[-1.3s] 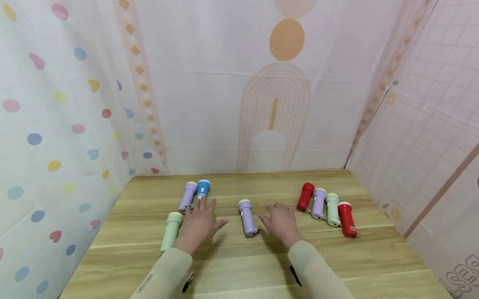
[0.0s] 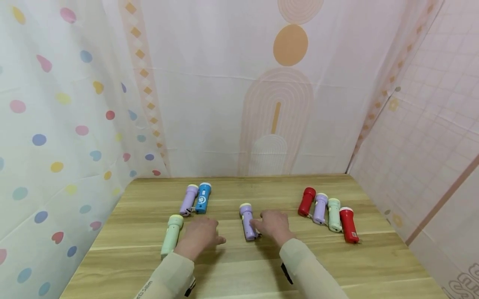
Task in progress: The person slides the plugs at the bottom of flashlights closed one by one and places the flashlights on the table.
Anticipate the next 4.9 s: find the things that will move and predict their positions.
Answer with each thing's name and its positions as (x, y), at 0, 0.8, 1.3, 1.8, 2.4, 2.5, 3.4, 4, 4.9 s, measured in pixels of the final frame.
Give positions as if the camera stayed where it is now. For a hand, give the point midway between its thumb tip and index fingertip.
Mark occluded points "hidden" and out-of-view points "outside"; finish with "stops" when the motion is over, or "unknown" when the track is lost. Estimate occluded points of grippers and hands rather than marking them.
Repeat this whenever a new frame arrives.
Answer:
left hand: (209, 233) (208, 237) (206, 241) (205, 242) (204, 242) (204, 242) (207, 241) (213, 235) (225, 228)
right hand: (245, 219) (241, 219) (239, 221) (238, 221) (236, 222) (236, 222) (234, 219) (236, 216) (231, 213)

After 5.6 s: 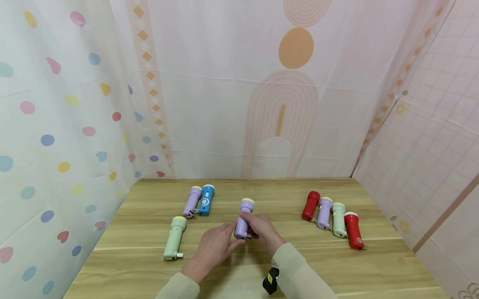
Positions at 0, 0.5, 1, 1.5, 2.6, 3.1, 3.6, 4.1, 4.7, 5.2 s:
purple flashlight: (244, 218) (243, 218) (243, 218) (242, 217) (242, 225) (241, 230) (240, 236) (242, 238) (252, 237) (254, 238)
left hand: (229, 229) (228, 229) (227, 230) (225, 230) (225, 236) (212, 238) (206, 244) (205, 246) (206, 247) (209, 249)
right hand: (230, 217) (228, 217) (227, 217) (227, 216) (228, 223) (228, 227) (229, 233) (232, 234) (241, 233) (243, 234)

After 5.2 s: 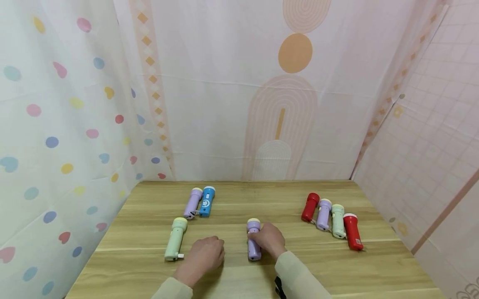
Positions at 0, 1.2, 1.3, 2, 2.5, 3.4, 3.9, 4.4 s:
left hand: (210, 250) (184, 228) (182, 227) (170, 223) (168, 228) (170, 233) stops

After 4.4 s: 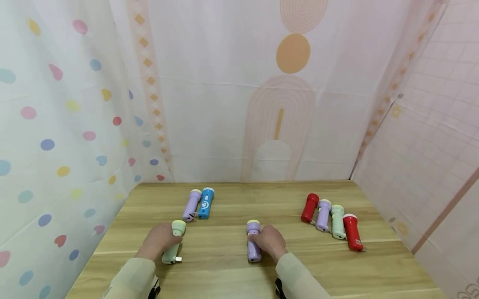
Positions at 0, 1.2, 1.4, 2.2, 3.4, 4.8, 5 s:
light green flashlight: (174, 242) (185, 231) (189, 229) (200, 224) (214, 215) (219, 211) (220, 211)
left hand: (167, 237) (178, 228) (181, 226) (192, 221) (204, 213) (210, 210) (210, 210)
right hand: (243, 238) (243, 239) (243, 239) (249, 235) (235, 223) (216, 220) (215, 222)

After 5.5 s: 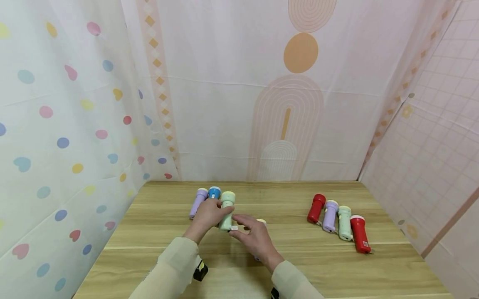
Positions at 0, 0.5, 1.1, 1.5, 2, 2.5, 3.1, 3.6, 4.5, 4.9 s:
light green flashlight: (227, 211) (227, 212) (227, 212) (227, 213) (228, 214) (229, 214) (230, 213) (225, 216) (229, 224) (232, 228)
left hand: (217, 210) (218, 211) (217, 212) (218, 212) (219, 212) (220, 213) (220, 212) (216, 214) (221, 222) (224, 225)
right hand: (220, 222) (220, 222) (220, 223) (219, 223) (219, 224) (219, 224) (220, 224) (224, 222) (234, 218) (239, 217)

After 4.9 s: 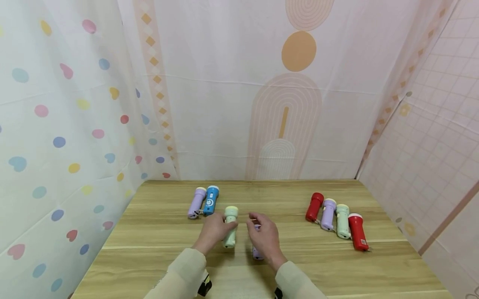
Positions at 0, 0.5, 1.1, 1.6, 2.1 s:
light green flashlight: (231, 227) (234, 232) (239, 237) (241, 240) (242, 241)
left hand: (222, 225) (226, 229) (231, 234) (233, 235) (233, 237)
right hand: (237, 216) (239, 214) (243, 213) (250, 210) (267, 201)

